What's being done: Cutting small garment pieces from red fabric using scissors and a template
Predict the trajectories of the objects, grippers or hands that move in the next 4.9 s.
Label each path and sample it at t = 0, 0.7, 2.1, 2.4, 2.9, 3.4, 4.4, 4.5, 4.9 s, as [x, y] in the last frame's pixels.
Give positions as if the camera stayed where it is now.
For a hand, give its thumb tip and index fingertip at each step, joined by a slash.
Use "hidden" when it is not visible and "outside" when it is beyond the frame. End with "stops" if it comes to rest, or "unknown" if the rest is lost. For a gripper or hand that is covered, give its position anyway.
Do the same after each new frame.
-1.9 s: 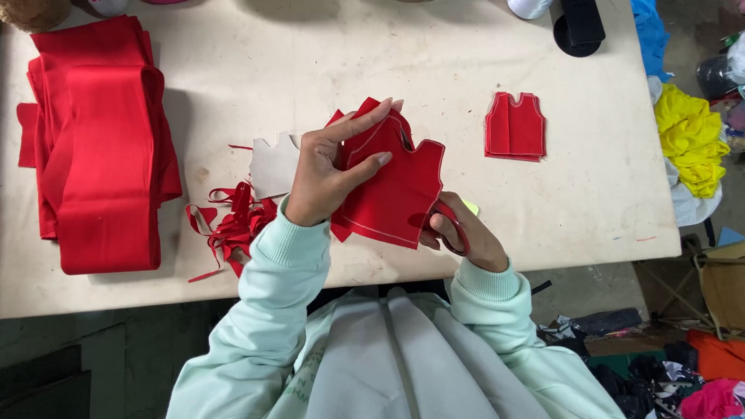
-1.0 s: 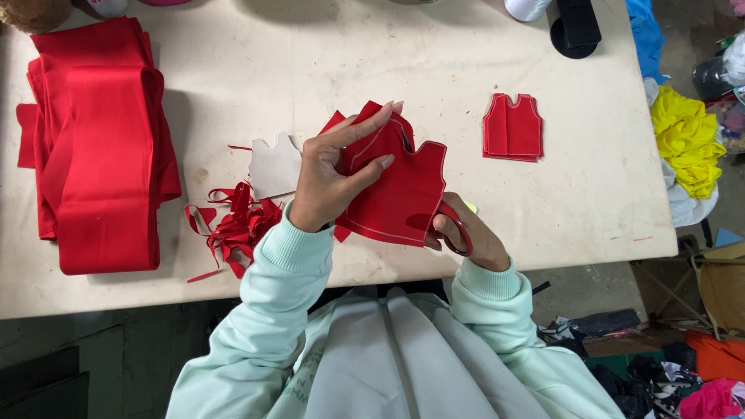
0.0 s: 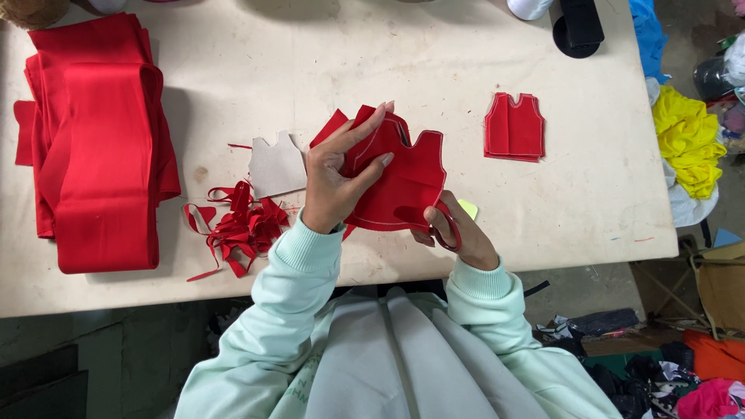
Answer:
red fabric piece with chalk vest outline: [396, 175] [395, 175] [399, 177] [400, 177] [400, 176] [400, 177] [392, 160] [393, 161] [405, 170]
left hand: [393, 153]/[383, 108] [393, 155]/[379, 109] [397, 162]/[384, 113] [396, 160]/[383, 112] [396, 162]/[383, 113] [396, 162]/[383, 114] [368, 137]/[376, 119] [375, 142]/[378, 119] [385, 154]/[390, 132]
right hand: [431, 208]/[409, 213] [423, 206]/[411, 230] [422, 204]/[414, 230] [425, 202]/[414, 225] [418, 198]/[414, 228] [421, 196]/[418, 227] [425, 196]/[411, 221] [425, 199]/[406, 214] [430, 199]/[411, 198]

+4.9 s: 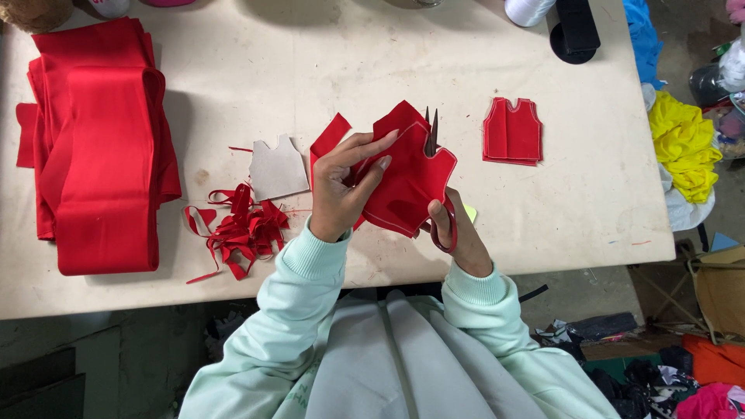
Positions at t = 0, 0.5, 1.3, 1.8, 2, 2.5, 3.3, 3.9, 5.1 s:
red fabric piece with chalk vest outline: [405, 172] [403, 172] [386, 181] [383, 182] [383, 182] [381, 182] [378, 166] [388, 136] [367, 131]
red-handled scissors: [438, 201] [439, 203] [444, 196] [446, 195] [446, 195] [446, 194] [445, 192] [436, 180] [432, 183]
left hand: [386, 157]/[390, 135] [385, 158]/[390, 135] [372, 162]/[384, 139] [372, 163]/[388, 141] [371, 165]/[387, 142] [371, 162]/[388, 139] [375, 156]/[387, 121] [369, 150]/[343, 123] [375, 144]/[365, 126]
right hand: [430, 201]/[411, 200] [430, 199]/[417, 188] [435, 215]/[428, 221] [441, 215]/[437, 222] [440, 214]/[436, 221] [438, 213]/[441, 223] [435, 206]/[438, 223] [429, 182]/[424, 207] [428, 193]/[422, 215]

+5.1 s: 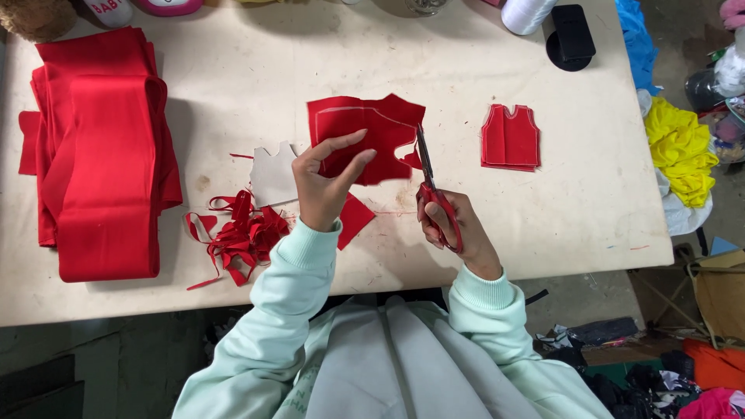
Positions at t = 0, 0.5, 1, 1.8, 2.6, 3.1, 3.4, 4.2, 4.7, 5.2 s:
red fabric piece with chalk vest outline: [365, 139] [349, 138] [363, 145] [369, 153] [367, 154] [370, 156] [370, 157] [364, 160] stops
red-handled scissors: [430, 190] [429, 191] [405, 206] [421, 195] [422, 198] [423, 195] [424, 195] [429, 205] stops
left hand: [373, 152]/[364, 134] [369, 155]/[362, 131] [368, 157]/[367, 132] [386, 174]/[382, 149] [378, 170]/[375, 141] [382, 174]/[377, 143] [382, 173]/[377, 143] [370, 182]/[374, 146] [373, 183]/[379, 145] [373, 181]/[379, 141]
right hand: [426, 200]/[421, 221] [431, 212]/[407, 222] [445, 227]/[381, 241] [431, 226]/[398, 221] [430, 227]/[403, 228] [431, 225]/[401, 224] [434, 224]/[401, 224] [440, 234]/[423, 237] [445, 243]/[423, 238] [446, 240]/[426, 240]

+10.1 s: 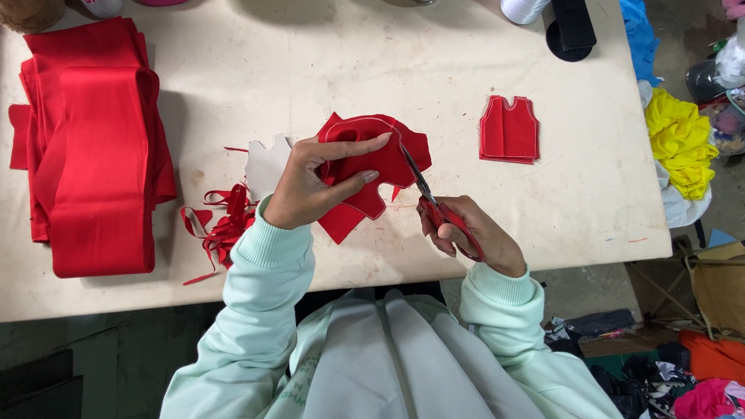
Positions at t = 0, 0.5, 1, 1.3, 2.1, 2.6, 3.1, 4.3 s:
red fabric piece with chalk vest outline: [368, 161] [372, 162] [373, 163] [372, 161] [378, 162] [382, 166] [388, 167] [389, 152]
red-handled scissors: [431, 201] [431, 200] [432, 199] [432, 198] [433, 197] [434, 198] [433, 196] [431, 185]
left hand: [378, 181]/[386, 133] [384, 182]/[390, 132] [387, 184]/[391, 135] [385, 184]/[390, 135] [388, 183]/[392, 134] [396, 188]/[401, 140] [403, 187]/[407, 143] [366, 154]/[343, 114]
right hand: [436, 232]/[425, 237] [434, 230]/[421, 235] [435, 229]/[423, 235] [432, 228]/[422, 235] [433, 224]/[424, 234] [435, 222]/[423, 230] [434, 219]/[416, 228] [426, 197]/[413, 213]

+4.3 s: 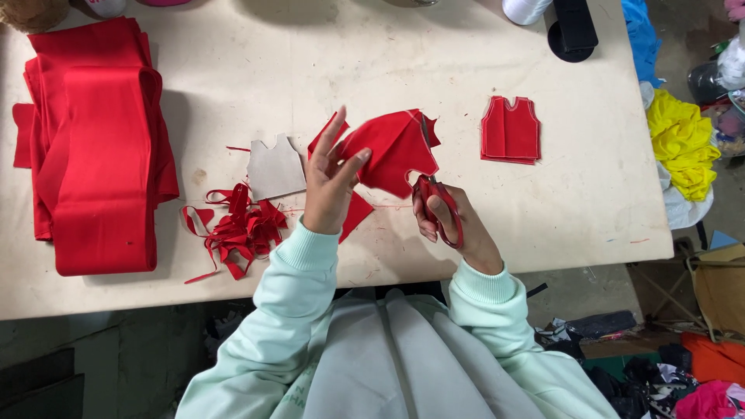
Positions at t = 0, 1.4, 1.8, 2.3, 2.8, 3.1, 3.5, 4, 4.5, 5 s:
red fabric piece with chalk vest outline: [390, 151] [385, 152] [387, 157] [372, 154] [365, 145] [366, 147] [371, 145] [365, 145] stops
left hand: [367, 153]/[344, 113] [408, 181]/[376, 137] [410, 186]/[375, 146] [393, 170]/[363, 136] [382, 167]/[354, 126] [385, 168]/[359, 121] [387, 171]/[362, 124] [383, 170]/[360, 122] stops
right hand: [427, 196]/[413, 212] [437, 196]/[422, 217] [431, 200]/[416, 224] [426, 208]/[416, 228] [442, 221]/[420, 237] [446, 220]/[420, 236] [437, 215]/[414, 227] [435, 220]/[417, 224] [429, 222]/[419, 225] [428, 221]/[416, 225]

